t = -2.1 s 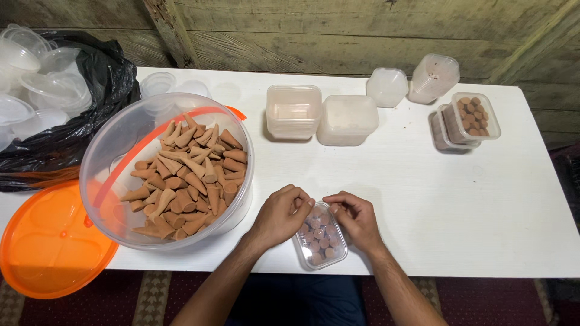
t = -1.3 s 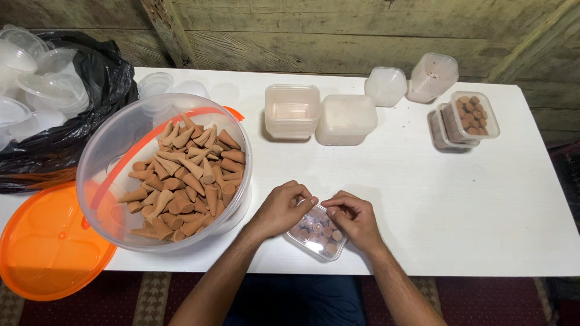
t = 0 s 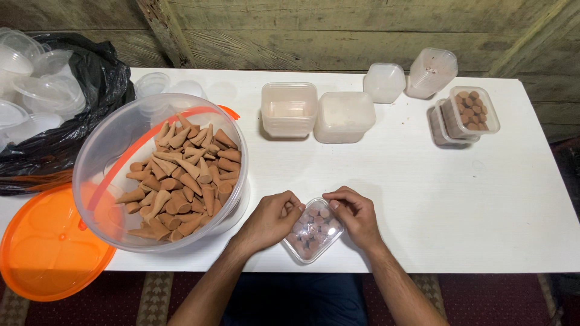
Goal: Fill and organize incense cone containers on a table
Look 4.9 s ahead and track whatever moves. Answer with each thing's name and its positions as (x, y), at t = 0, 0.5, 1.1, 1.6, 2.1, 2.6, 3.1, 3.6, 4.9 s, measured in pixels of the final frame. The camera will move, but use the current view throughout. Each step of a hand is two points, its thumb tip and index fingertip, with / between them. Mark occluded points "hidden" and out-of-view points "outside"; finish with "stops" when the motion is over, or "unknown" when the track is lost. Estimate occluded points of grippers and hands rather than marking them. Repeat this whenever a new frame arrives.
left hand: (298, 210)/(299, 213) (311, 202)/(315, 204) (309, 201)/(311, 204) (305, 204)/(308, 206) (304, 207)/(304, 209) (310, 206)/(312, 210) (308, 206)/(311, 211) stops
right hand: (330, 202)/(322, 196) (327, 206)/(321, 198) (332, 206)/(321, 196) (328, 206)/(320, 201) (329, 205)/(320, 199) (327, 206)/(320, 202) (326, 206)/(319, 203) (326, 214)/(318, 206) (327, 216)/(319, 210)

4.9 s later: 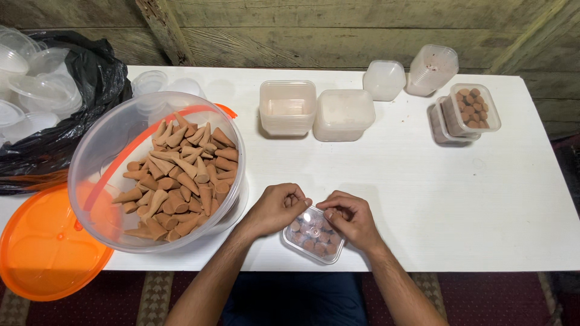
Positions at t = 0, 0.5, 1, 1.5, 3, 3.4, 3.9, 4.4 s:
clear lidded container of incense cones: (314, 235) (314, 234) (312, 234) (312, 234) (309, 220) (310, 220) (310, 220) (309, 215)
left hand: (304, 205)/(306, 207) (303, 205)/(304, 208) (292, 211)/(294, 215) (298, 213)/(300, 216) (288, 215)/(292, 195) (294, 213)/(294, 188) (293, 211)/(294, 189) (288, 192)/(282, 179)
right hand: (326, 215)/(317, 208) (324, 214)/(316, 209) (327, 209)/(317, 201) (325, 210)/(317, 205) (332, 200)/(324, 193) (317, 215)/(317, 197) (324, 209)/(321, 195) (326, 211)/(327, 187)

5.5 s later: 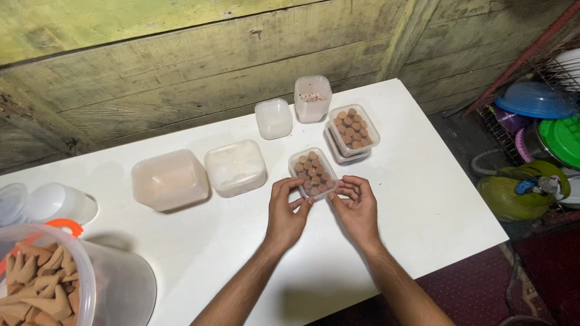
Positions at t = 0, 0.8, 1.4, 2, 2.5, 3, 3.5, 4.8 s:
clear lidded container of incense cones: (313, 174) (318, 147) stops
left hand: (312, 199)/(303, 182) (313, 172)/(307, 155) (317, 173)/(300, 148) stops
right hand: (331, 196)/(346, 178) (365, 166)/(380, 159) (372, 155)/(380, 132) (342, 152)/(385, 122) (350, 153)/(369, 132) (369, 157)/(383, 133) stops

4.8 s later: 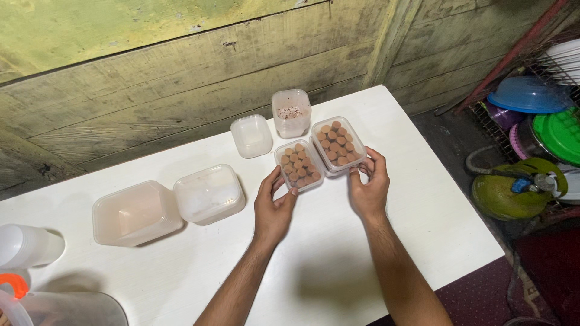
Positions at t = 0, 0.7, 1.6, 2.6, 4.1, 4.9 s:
stack of empty clear plastic containers: (136, 214) (136, 214) (136, 214) outside outside outside
left hand: (296, 192)/(278, 167) (295, 192)/(278, 168) (166, 271)/(154, 267) outside outside outside
right hand: (353, 171)/(366, 149) (353, 172)/(365, 149) (207, 260)/(203, 251) outside (198, 314)/(196, 322) outside/(184, 319)

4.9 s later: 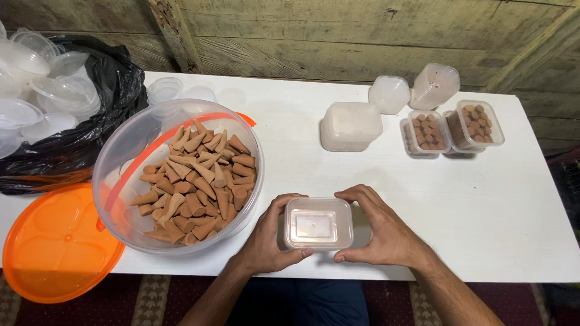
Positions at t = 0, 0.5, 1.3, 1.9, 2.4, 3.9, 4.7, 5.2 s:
stack of empty clear plastic containers: (317, 226) (318, 225) (313, 188) (314, 188) (313, 184) (297, 116) stops
single empty clear plastic container: (318, 222) (318, 222) (336, 237) (320, 247) (320, 242) stops
left hand: (310, 250)/(300, 199) (312, 264)/(295, 193) (301, 214)/(282, 165) (302, 214)/(278, 165) (293, 215)/(275, 165) (285, 148)/(265, 121) (280, 149)/(264, 120) (279, 149)/(264, 120)
right hand: (334, 262)/(336, 198) (333, 254)/(335, 197) (351, 271)/(353, 211) (339, 250)/(343, 206) (325, 216)/(339, 182) (352, 156)/(394, 126) (348, 156)/(384, 127) (347, 156)/(384, 126)

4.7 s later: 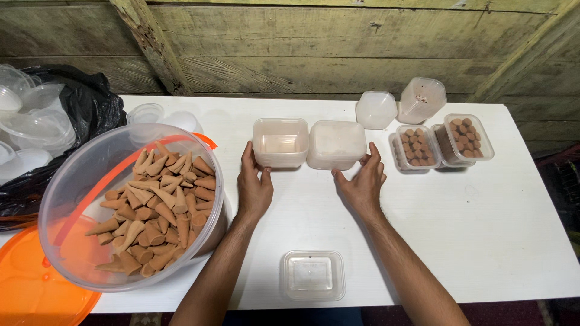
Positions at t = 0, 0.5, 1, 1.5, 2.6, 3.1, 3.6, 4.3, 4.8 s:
left hand: (266, 172)/(248, 144) (265, 172)/(248, 144) (266, 175)/(243, 147) (265, 273)/(276, 243) (76, 206)/(93, 194) (67, 193)/(91, 182) (97, 201)/(117, 193) (178, 184)/(183, 182) (156, 200)/(160, 191)
right hand: (336, 175)/(371, 145) (336, 176)/(371, 144) (338, 179)/(372, 146) (358, 189)/(370, 167) (169, 147)/(155, 116) (178, 146)/(170, 110) (177, 144)/(175, 106) (182, 142)/(179, 99) (191, 175)/(185, 149)

